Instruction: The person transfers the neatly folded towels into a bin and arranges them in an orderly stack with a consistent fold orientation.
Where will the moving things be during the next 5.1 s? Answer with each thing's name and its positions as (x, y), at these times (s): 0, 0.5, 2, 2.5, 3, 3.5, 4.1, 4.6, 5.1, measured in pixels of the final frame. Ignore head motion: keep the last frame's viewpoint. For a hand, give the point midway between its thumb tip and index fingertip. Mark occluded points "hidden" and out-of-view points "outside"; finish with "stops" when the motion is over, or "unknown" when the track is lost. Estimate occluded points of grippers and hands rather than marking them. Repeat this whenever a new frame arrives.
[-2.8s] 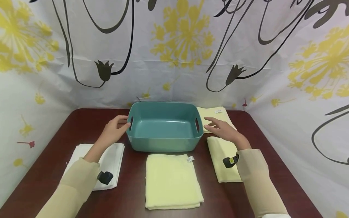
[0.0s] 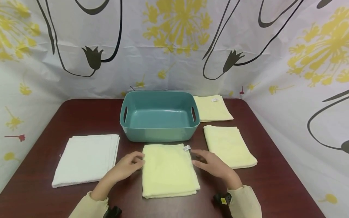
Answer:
folded yellow towel with tag: (169, 170) (169, 170) (170, 171) (171, 172) (171, 171) (173, 169) (173, 166) (174, 160) (173, 153)
left hand: (148, 159) (150, 160) (156, 159) (156, 159) (156, 158) (157, 157) (156, 155) (155, 149) (155, 142)
right hand: (195, 156) (189, 161) (186, 162) (188, 162) (190, 161) (192, 160) (193, 157) (195, 153) (195, 146)

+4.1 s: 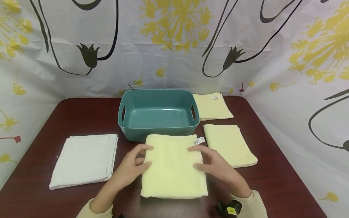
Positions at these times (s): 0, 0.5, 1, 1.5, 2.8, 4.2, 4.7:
folded yellow towel with tag: (173, 166) (173, 160) (172, 153) (170, 145) (168, 132) (165, 116) (165, 111)
left hand: (155, 156) (154, 150) (153, 143) (151, 135) (149, 123) (146, 105) (147, 100)
right hand: (193, 158) (194, 154) (195, 147) (193, 139) (190, 125) (186, 108) (186, 104)

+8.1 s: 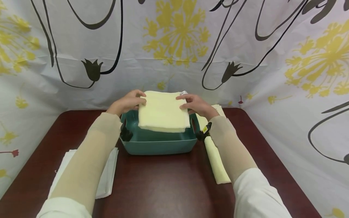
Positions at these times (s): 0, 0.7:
left hand: (149, 99) (148, 106)

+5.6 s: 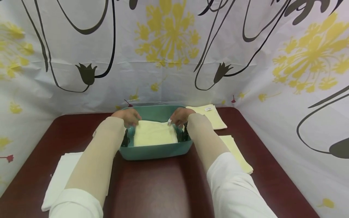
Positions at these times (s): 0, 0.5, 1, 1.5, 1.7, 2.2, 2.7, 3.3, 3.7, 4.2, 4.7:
left hand: (142, 122) (146, 115) (152, 111) (160, 111) (164, 114) (172, 126) (183, 137) (198, 149) (202, 153) (206, 159) (206, 160)
right hand: (173, 122) (172, 115) (174, 111) (181, 109) (184, 112) (192, 119) (199, 127) (211, 136) (217, 140) (227, 144) (235, 148)

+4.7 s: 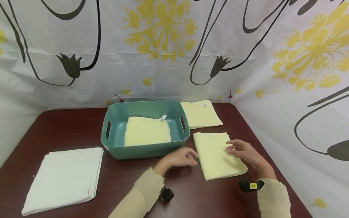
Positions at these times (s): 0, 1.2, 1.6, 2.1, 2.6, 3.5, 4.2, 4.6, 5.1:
folded yellow towel: (218, 156) (218, 156) (220, 154) (218, 153) (219, 154) (220, 154) (225, 153) (229, 154) (230, 157)
left hand: (200, 161) (204, 159) (205, 158) (207, 158) (209, 157) (208, 155) (211, 151) stops
right hand: (231, 148) (239, 150) (238, 150) (234, 150) (233, 149) (234, 149) (240, 149) (243, 150) (244, 149)

